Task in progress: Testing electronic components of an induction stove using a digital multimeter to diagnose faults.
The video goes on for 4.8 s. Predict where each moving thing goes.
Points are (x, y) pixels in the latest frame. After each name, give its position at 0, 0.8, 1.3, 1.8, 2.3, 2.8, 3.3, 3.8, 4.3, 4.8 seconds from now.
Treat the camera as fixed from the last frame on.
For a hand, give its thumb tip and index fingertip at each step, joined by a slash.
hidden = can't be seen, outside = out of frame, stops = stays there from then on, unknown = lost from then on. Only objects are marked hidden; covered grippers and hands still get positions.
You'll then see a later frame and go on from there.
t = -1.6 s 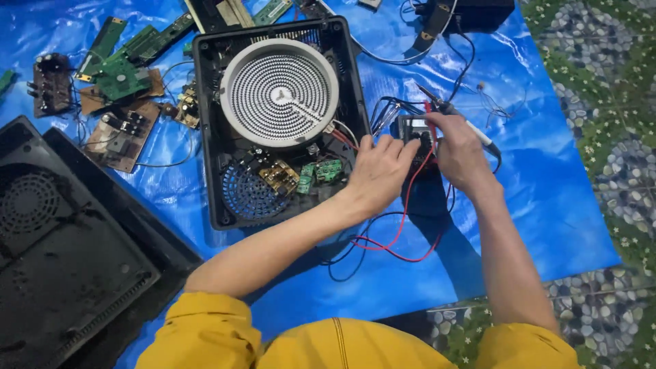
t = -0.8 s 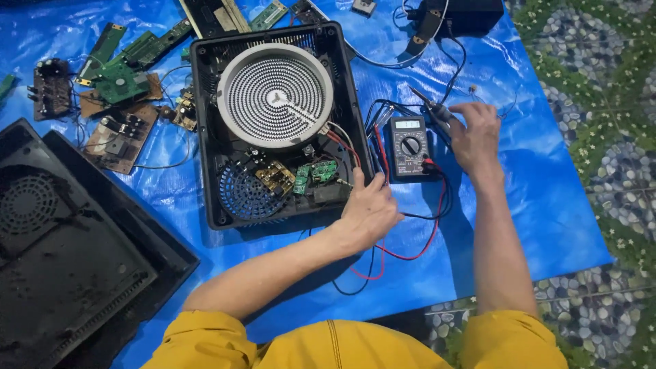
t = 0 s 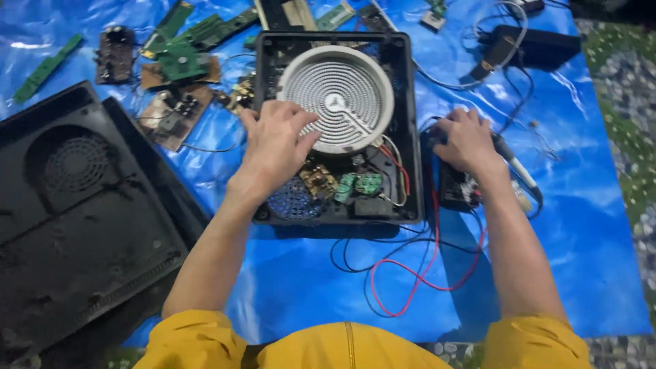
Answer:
thin metal tweezers: hidden (446, 118) (335, 151) (339, 151) (337, 151) (377, 135) (373, 134) (368, 137) (352, 155) (364, 154)
left hand: (319, 138)/(316, 124) (278, 148)/(277, 148) (298, 171)/(291, 154) stops
right hand: (438, 148)/(439, 132) (470, 115)/(476, 99) (339, 146)/(338, 139) (336, 151)/(334, 143) (335, 151)/(333, 145) (375, 129)/(376, 128) (375, 120)/(377, 126) (367, 131)/(367, 129) (379, 118)/(363, 145) (377, 111)/(362, 121)

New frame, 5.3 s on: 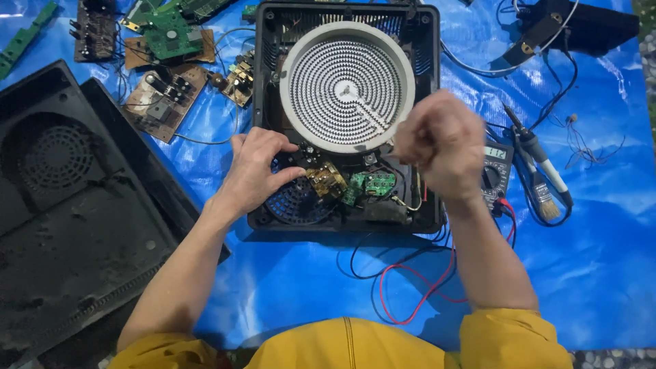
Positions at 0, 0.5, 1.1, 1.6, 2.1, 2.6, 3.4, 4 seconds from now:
thin metal tweezers: (392, 156) (417, 178) hidden hidden hidden hidden hidden hidden
left hand: (304, 173)/(295, 151) (367, 200)/(358, 190) (374, 211)/(374, 198) (375, 212)/(370, 201) (372, 212)/(371, 187) (372, 181)/(373, 169) (372, 176)/(367, 171) (378, 173)/(369, 170)
right hand: (433, 109)/(407, 134) (452, 122)/(429, 137) (447, 122)/(425, 140) (446, 121)/(424, 138) (439, 123)/(419, 143) (442, 114)/(420, 133) (442, 118)/(420, 136) (406, 135)/(392, 135)

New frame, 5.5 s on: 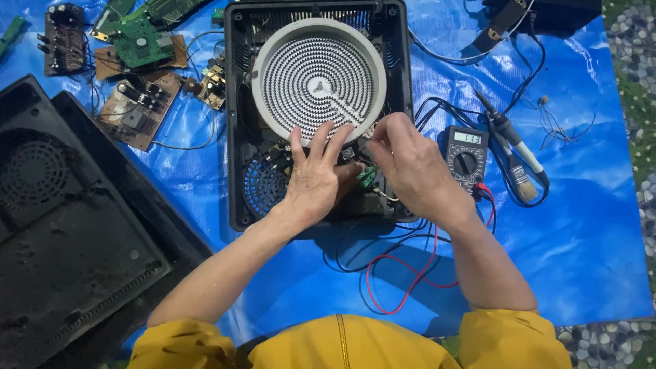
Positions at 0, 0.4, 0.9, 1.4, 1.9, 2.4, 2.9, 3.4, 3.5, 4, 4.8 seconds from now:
thin metal tweezers: (367, 156) (369, 162) (378, 152) (377, 151) (374, 162) (369, 148) (371, 149) (392, 152) (383, 151) (359, 159) (382, 148)
left hand: (355, 176)/(355, 168) (361, 172)/(354, 167) (362, 182)/(358, 168) (363, 181)/(359, 167) (363, 183)/(359, 168) (362, 185)/(352, 167) (360, 185)/(350, 168) (358, 188)/(348, 167) (354, 189)/(344, 169) (346, 190)/(336, 167) (346, 189)/(340, 168)
right hand: (371, 141)/(377, 137) (381, 167)/(377, 161) (389, 151)/(378, 144) (385, 152)/(375, 140) (379, 161)/(366, 157) (384, 151)/(362, 132) (373, 143)/(373, 143) (402, 144)/(395, 140) (391, 150)/(382, 147) (367, 156)/(358, 155) (389, 147)/(383, 145)

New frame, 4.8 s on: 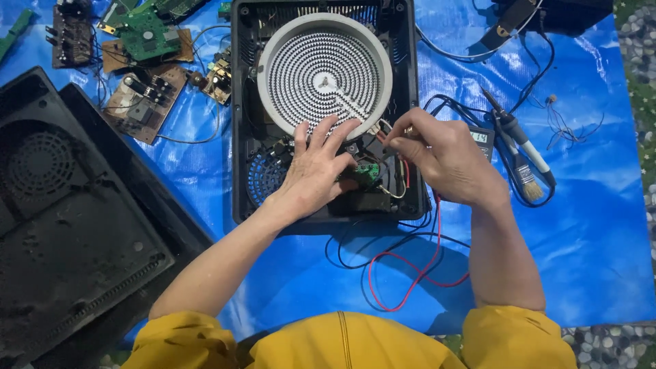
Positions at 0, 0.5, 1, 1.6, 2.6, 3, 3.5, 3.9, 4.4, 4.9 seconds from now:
thin metal tweezers: (390, 145) (384, 146) (384, 147) (373, 153) (370, 157) (378, 145) (381, 169) (378, 150) stops
right hand: (397, 143)/(391, 142) (392, 142)/(387, 142) (393, 143)/(385, 144) (385, 124)/(370, 133) (385, 131)/(369, 137) (380, 126)/(383, 134) (398, 173)/(381, 171) (384, 148)/(383, 140) (388, 146)/(379, 142) (394, 147)/(370, 135)

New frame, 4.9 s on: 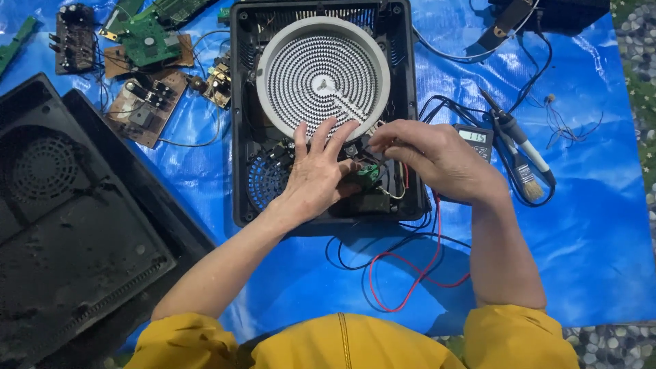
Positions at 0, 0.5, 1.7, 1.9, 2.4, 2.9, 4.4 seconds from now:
thin metal tweezers: (377, 150) (377, 143) (384, 145) (387, 145) (385, 156) (376, 143) (362, 157)
left hand: (355, 186)/(352, 165) (356, 186)/(351, 165) (345, 191)/(339, 170) (342, 192)/(338, 170) (352, 190)/(345, 170) stops
right hand: (393, 150)/(369, 138) (386, 139)/(378, 138) (394, 141)/(385, 142) (396, 140)/(386, 139) (396, 152)/(385, 152) (386, 139)/(380, 139) (371, 154)/(364, 152)

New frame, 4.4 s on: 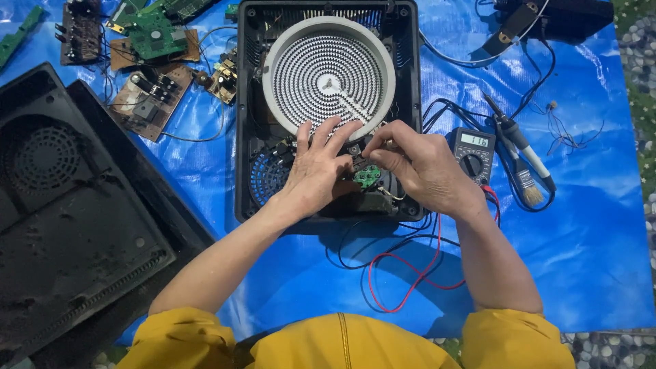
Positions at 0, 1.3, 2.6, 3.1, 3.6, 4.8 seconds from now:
thin metal tweezers: (368, 154) (372, 153) (391, 148) (390, 148) (391, 149) (389, 156)
left hand: (356, 188)/(345, 170) (351, 176)/(344, 168) (357, 173)/(351, 167) (359, 172)/(351, 165) (362, 191)/(352, 164) (355, 190)/(352, 165)
right hand: (377, 151)/(370, 148) (381, 148)/(374, 147) (396, 145)/(390, 143) (396, 143)/(389, 144) (396, 143)/(389, 143) (397, 152)/(388, 149)

